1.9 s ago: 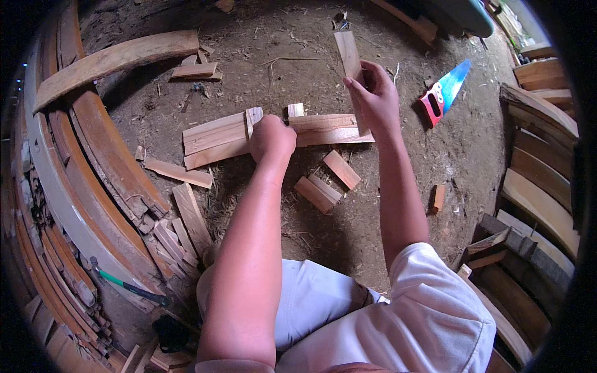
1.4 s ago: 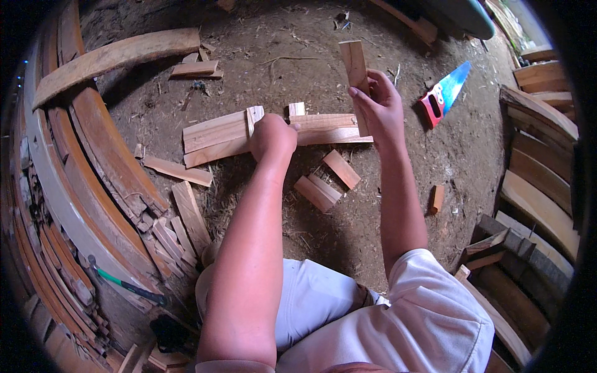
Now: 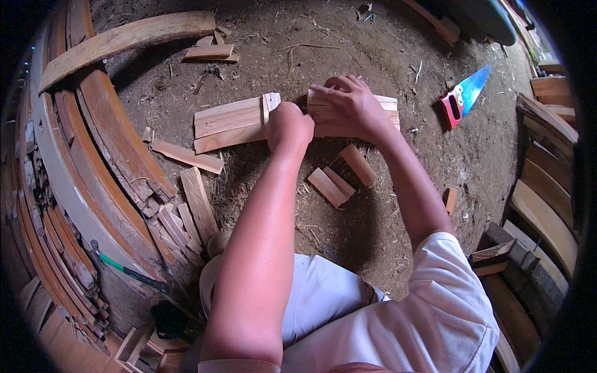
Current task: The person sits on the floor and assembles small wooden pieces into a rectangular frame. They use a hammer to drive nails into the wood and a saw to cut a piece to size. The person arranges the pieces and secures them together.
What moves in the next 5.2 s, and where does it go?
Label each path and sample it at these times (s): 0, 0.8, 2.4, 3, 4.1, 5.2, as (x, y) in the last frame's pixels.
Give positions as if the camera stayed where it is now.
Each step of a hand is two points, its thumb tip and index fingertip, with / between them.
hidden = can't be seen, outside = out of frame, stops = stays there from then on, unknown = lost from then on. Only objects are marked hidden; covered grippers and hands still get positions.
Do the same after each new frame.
left hand: (305, 115)/(300, 126) (310, 116)/(303, 124) (317, 117)/(306, 120) (307, 117)/(303, 119) (307, 115)/(302, 121) (301, 112)/(303, 107)
right hand: (326, 119)/(316, 91) (326, 119)/(316, 102) (393, 92)/(393, 84) (326, 103)/(315, 88) (323, 136)/(320, 87) (322, 136)/(316, 90)

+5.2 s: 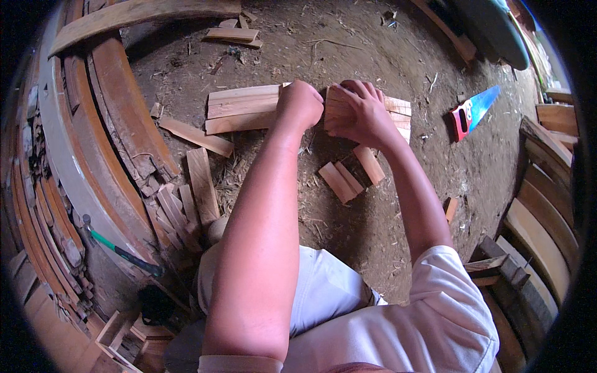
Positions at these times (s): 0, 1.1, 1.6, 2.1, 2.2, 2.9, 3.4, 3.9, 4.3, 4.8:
short reddish-brown wooden block: (369, 164) (369, 164) (367, 159) (378, 160) (378, 161) (353, 153) (356, 139) (408, 156) (372, 94) (366, 94)
left hand: (315, 106)/(318, 102) (331, 60)/(322, 69) (315, 59)/(295, 67) (330, 72)/(303, 81) (328, 72)/(301, 82) (334, 135)/(329, 118) (357, 140)/(351, 142) (410, 175)/(410, 172) (378, 91)/(382, 108) (365, 99)/(364, 99)
right hand: (334, 132)/(334, 86) (335, 138)/(342, 74) (374, 176)/(382, 162) (382, 179)/(392, 161) (380, 179)/(391, 160) (361, 171)/(401, 122) (365, 143)/(367, 108) (430, 137)/(429, 118) (376, 159)/(432, 111) (354, 132)/(417, 51)

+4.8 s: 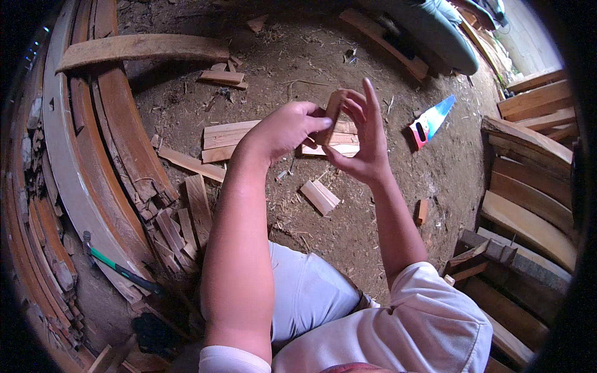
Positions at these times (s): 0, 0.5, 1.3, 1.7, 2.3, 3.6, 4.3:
short reddish-brown wooden block: (329, 117) (323, 122) (309, 135) stops
left hand: (330, 122)/(329, 123) (327, 131)/(319, 124) (278, 84)/(261, 106) (283, 88)/(264, 115) (285, 92)/(264, 118) (282, 98)/(259, 118) (246, 72)/(257, 93)
right hand: (324, 147)/(364, 80) (318, 150)/(359, 85) (318, 151)/(319, 101) (315, 155)/(314, 102) (312, 153)/(311, 103) (311, 155)/(307, 104) (334, 219)/(326, 202)

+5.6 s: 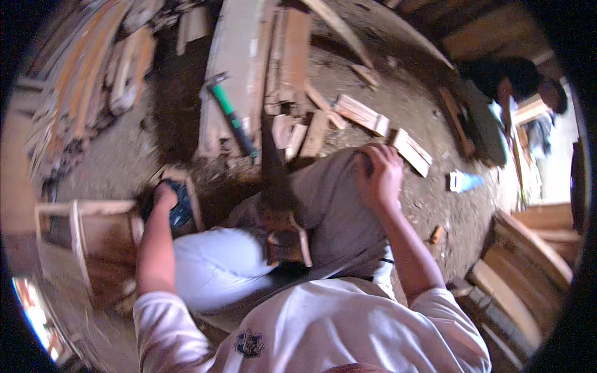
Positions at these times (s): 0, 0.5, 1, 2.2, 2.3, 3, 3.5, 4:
bunch of metal nails: hidden hidden hidden (285, 178) (309, 191) (300, 207) (299, 211) (303, 219)
left hand: (167, 191)/(167, 187) (153, 192)/(151, 187) (148, 195)/(144, 195) (270, 182)/(271, 178) (296, 193)/(294, 187) (292, 204)/(293, 198) (289, 208)/(292, 204) (297, 221)/(299, 224)
right hand: (363, 160)/(364, 150) (357, 168)/(360, 157) (359, 163)/(360, 154) (326, 194)/(324, 168) (323, 205)/(318, 179) (315, 207)/(308, 201) (312, 210)/(306, 199) (309, 220)/(305, 189)

